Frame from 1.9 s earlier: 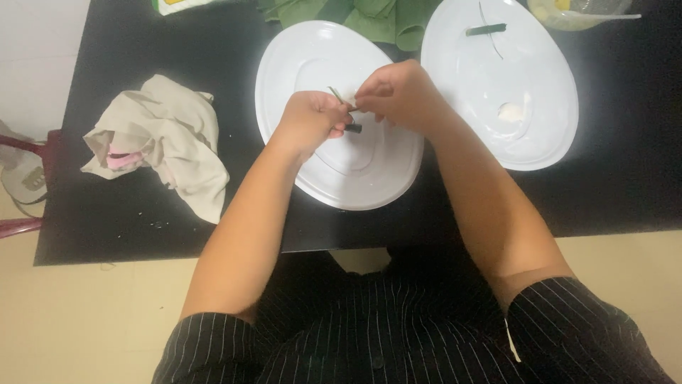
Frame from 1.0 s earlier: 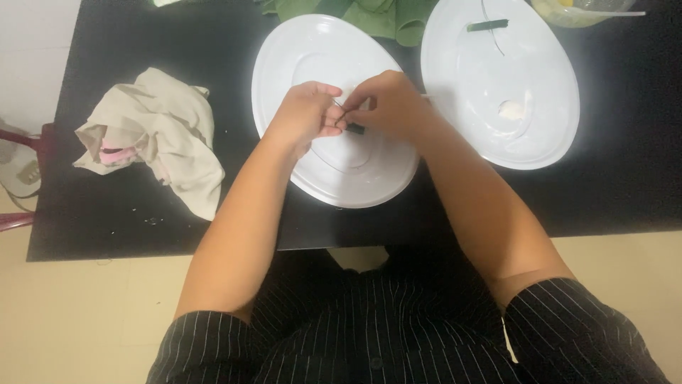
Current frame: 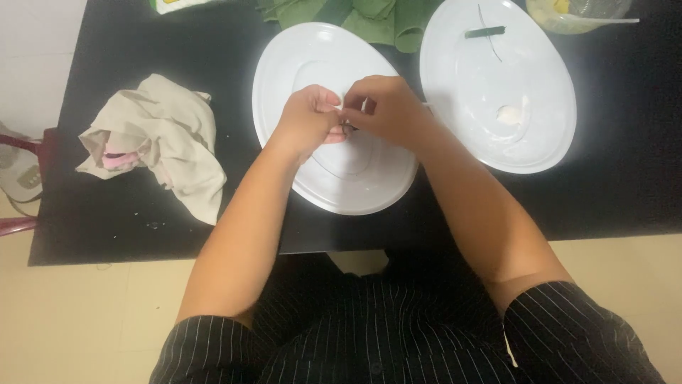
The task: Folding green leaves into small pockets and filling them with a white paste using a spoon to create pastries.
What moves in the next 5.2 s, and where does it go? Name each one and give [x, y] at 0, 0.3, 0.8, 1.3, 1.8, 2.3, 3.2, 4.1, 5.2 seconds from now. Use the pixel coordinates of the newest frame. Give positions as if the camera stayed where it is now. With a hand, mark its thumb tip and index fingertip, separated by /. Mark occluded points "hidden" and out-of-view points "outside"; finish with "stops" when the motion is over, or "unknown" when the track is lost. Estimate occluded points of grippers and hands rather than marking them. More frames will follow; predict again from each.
rolled green leaf parcel with tie: [347, 125] [341, 101] [344, 93] [343, 102] [346, 94] [343, 82] [330, 82] [348, 78] [359, 79]
left hand: [340, 117]/[338, 105] [325, 103]/[324, 93] [333, 98]/[324, 94] [328, 103]/[328, 100] [330, 96]/[318, 94] [321, 86]/[310, 90] [315, 70]/[292, 83] [317, 80]/[307, 90] [333, 83]/[340, 75]
right hand: [343, 110]/[345, 113] [357, 97]/[351, 101] [360, 82]/[357, 86] [356, 90]/[358, 98] [364, 81]/[359, 89] [370, 72]/[367, 75] [362, 75]/[365, 78] [385, 62]/[380, 63] [379, 54]/[381, 62]

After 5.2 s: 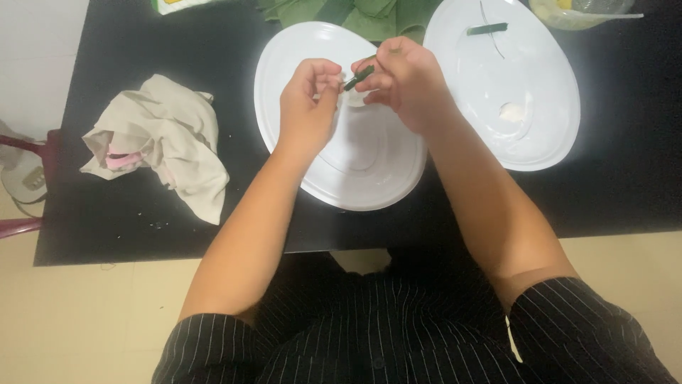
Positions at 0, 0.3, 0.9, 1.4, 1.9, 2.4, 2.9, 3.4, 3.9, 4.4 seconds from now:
rolled green leaf parcel with tie: [358, 78] [354, 69] [332, 69] [350, 69] [349, 73] [354, 82] [355, 74] [338, 77] [350, 91] [348, 88]
left hand: [332, 82]/[340, 73] [321, 66]/[344, 93] [325, 68]/[325, 80] [345, 76]/[347, 86] [344, 75]/[350, 88] [347, 84]/[348, 93] [303, 63]/[333, 76] [331, 66]/[342, 63] [348, 83]/[360, 87] [348, 82]/[357, 80]
right hand: [378, 52]/[381, 60] [375, 57]/[375, 60] [373, 67]/[364, 76] [343, 87]/[347, 79] [353, 81]/[346, 75] [367, 78]/[364, 84] [377, 73]/[365, 71] [356, 80]/[351, 82] [356, 81]/[359, 85] [362, 70]/[363, 76]

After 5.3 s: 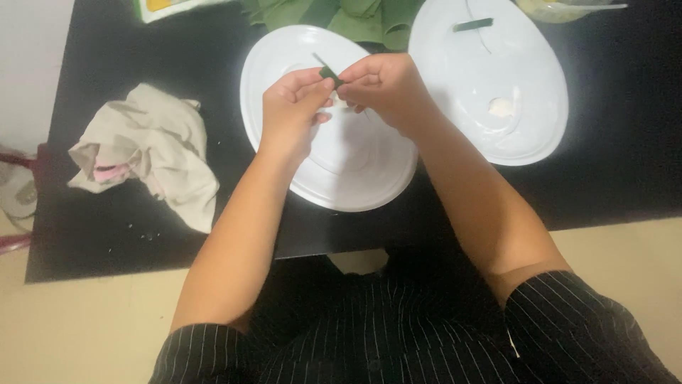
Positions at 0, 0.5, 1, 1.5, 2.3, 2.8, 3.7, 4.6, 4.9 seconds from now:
rolled green leaf parcel with tie: [332, 79] [469, 26] [473, 21] [460, 27] [471, 19] stops
small square of green leaf: hidden outside outside outside outside outside [326, 73] [295, 100] [301, 103]
white plastic spoon: hidden [372, 94] [372, 94] [372, 94] [372, 94] [372, 94] [372, 94] outside hidden
left hand: [331, 81]/[326, 75] [322, 82]/[327, 81] [316, 83]/[326, 82] [316, 80]/[326, 78] [318, 78]/[332, 79] [322, 80]/[333, 80] [290, 62]/[325, 62] [290, 80]/[297, 83] [299, 89]/[305, 82]
right hand: [340, 90]/[341, 84] [487, 27]/[478, 21] [483, 36]/[477, 20] [481, 35]/[464, 38] [367, 7]/[371, 14] [358, 15]/outside [333, 73]/[332, 68] outside unknown

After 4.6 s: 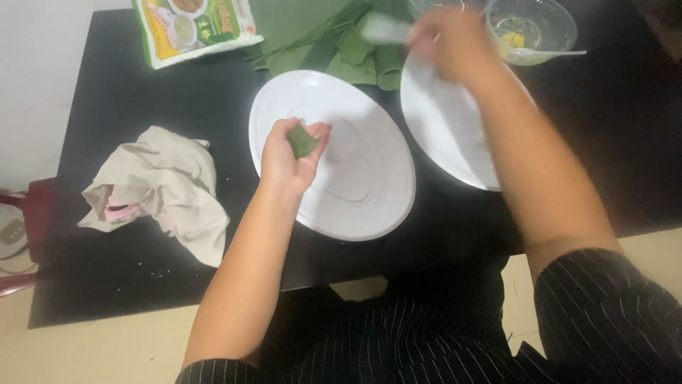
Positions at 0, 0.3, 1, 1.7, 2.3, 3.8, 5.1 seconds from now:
small square of green leaf: [302, 141] [307, 143] [307, 136] [297, 128] [315, 134] [337, 158] [348, 168]
white plastic spoon: [403, 33] hidden hidden [330, 135] [335, 135] [398, 86] [510, 145]
left hand: [295, 122]/[300, 123] [304, 130]/[308, 122] [271, 115]/[300, 110] [240, 116]/[286, 92] [249, 115]/[305, 96] [321, 143]/[332, 132] [333, 136]/[332, 118]

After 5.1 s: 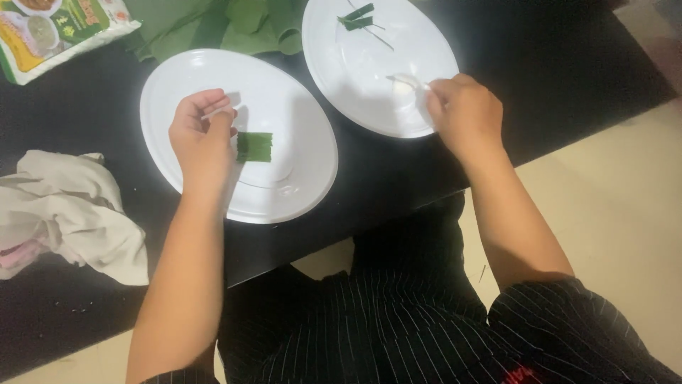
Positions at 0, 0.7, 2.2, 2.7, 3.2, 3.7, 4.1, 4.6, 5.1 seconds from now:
white plastic spoon: [423, 86] [407, 94] [409, 73] [389, 100] [390, 103] [216, 142] [209, 132] [376, 99] [380, 98]
small lump of white dough: hidden hidden [395, 66] [379, 94] [383, 97] [215, 128] [213, 141] [203, 138] [207, 133]
left hand: [229, 117]/[223, 97] [232, 116]/[227, 96] [217, 101]/[226, 98] [201, 98]/[224, 99] [153, 103]/[200, 90] [139, 115]/[202, 80] [137, 114]/[197, 77] [123, 115]/[181, 73] [126, 114]/[182, 71]
right hand: [432, 95]/[433, 94] [423, 103]/[423, 103] [420, 74]/[422, 92] [409, 100]/[430, 101] [395, 108]/[427, 106] [261, 134]/[288, 139] [252, 122]/[259, 130] [394, 107]/[397, 100] [319, 68]/[345, 70]

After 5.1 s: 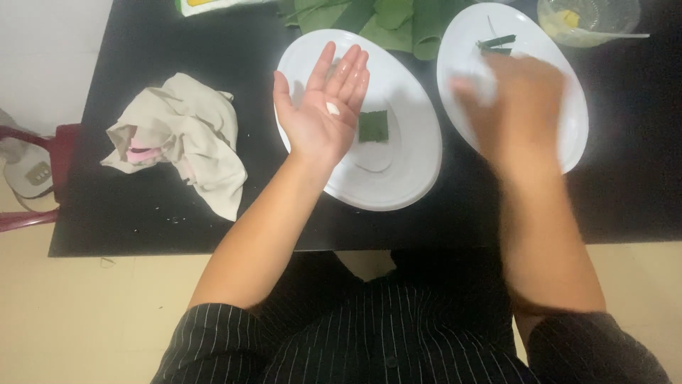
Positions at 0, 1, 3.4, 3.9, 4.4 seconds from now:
white plastic spoon: [510, 128] [525, 130] stops
left hand: [279, 70]/[334, 47] [308, 88]/[357, 88] [340, 113]/[368, 67] [338, 92]/[393, 87] [318, 87]/[362, 70]
right hand: [456, 81]/[481, 90] [345, 115]/[345, 60] [395, 109]/[395, 66] [364, 107]/[373, 83] [348, 125]/[333, 78]

